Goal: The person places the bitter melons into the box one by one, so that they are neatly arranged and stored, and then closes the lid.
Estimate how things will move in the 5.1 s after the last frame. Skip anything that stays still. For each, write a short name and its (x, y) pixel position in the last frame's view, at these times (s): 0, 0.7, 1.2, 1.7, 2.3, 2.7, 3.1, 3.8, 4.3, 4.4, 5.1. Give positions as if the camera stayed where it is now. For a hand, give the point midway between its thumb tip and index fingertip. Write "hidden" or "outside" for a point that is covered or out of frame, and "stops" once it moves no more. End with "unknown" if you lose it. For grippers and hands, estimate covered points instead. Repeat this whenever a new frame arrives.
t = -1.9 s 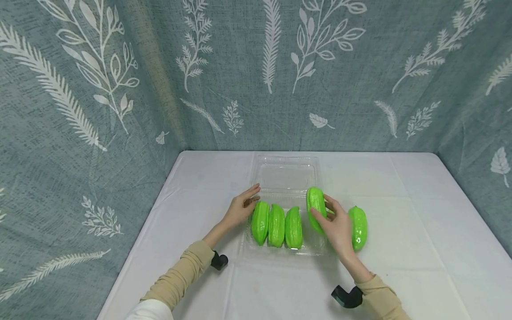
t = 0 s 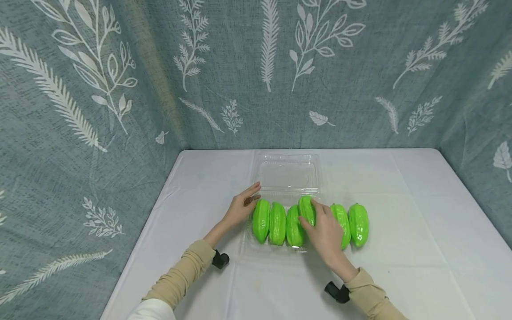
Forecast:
right hand: (294, 207) (294, 208) (295, 207) (298, 206) (308, 202) (318, 201) (323, 201) (343, 199) (355, 199) (357, 198) (359, 203)

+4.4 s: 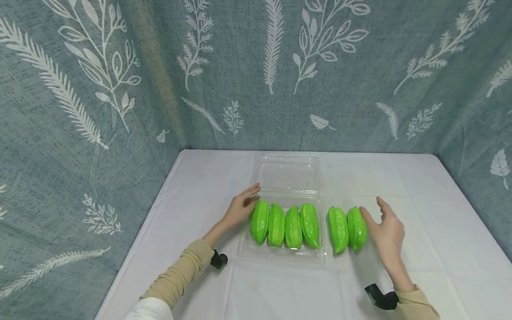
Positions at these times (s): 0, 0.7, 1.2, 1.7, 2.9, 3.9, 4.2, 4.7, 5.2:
green bitter melon: (357, 228) (357, 228) (357, 228) (357, 229) (358, 229) (367, 219) (362, 217) (350, 212) (340, 210)
right hand: (357, 201) (358, 207) (352, 214) (348, 218) (349, 220) (358, 210) (352, 208) (342, 202) (331, 200)

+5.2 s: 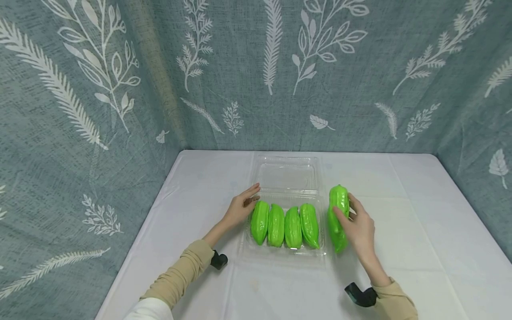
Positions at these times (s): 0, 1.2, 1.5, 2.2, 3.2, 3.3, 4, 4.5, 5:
green bitter melon: (339, 208) (311, 208) (301, 210) (281, 215) (273, 217) (273, 217) (268, 219) stops
right hand: (330, 199) (301, 198) (292, 200) (272, 203) (263, 205) (262, 205) (258, 205) unknown

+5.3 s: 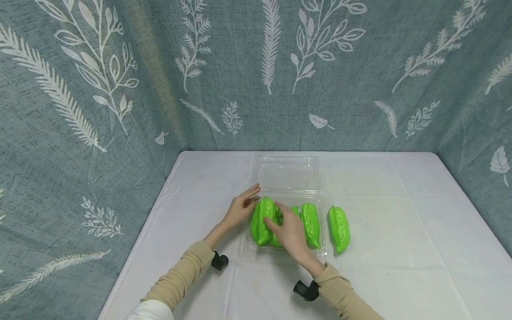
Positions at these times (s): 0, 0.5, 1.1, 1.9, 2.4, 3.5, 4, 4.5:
right hand: (260, 208) (266, 206) (280, 203) unknown

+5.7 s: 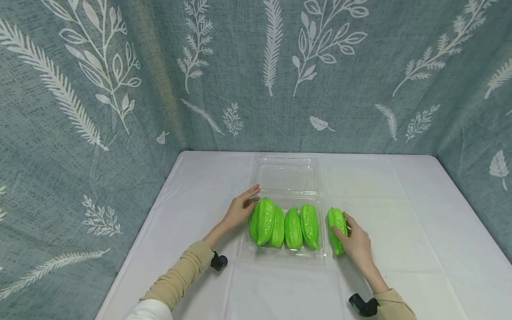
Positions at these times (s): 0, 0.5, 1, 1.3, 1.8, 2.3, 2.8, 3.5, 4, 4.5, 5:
green bitter melon: (338, 231) (338, 231) (339, 230) (341, 228) (351, 219) (349, 216) (339, 211) (328, 210) (321, 210) (314, 211) (309, 212)
right hand: (327, 218) (327, 218) (329, 217) (332, 215) (343, 207) (341, 205) (330, 199) (319, 197) (312, 197) (305, 199) (300, 200)

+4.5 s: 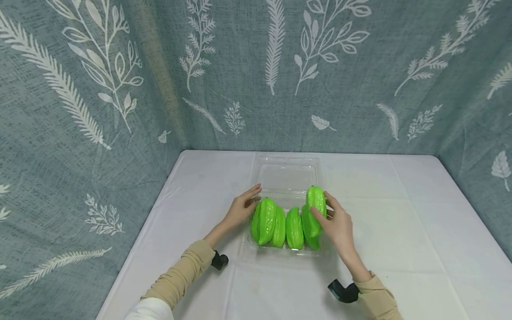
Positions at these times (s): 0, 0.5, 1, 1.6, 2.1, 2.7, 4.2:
green bitter melon: (316, 211) (312, 212) (309, 215) (306, 219) (304, 221) stops
right hand: (307, 198) (302, 199) (299, 202) (296, 206) (294, 208) (293, 209) (295, 205)

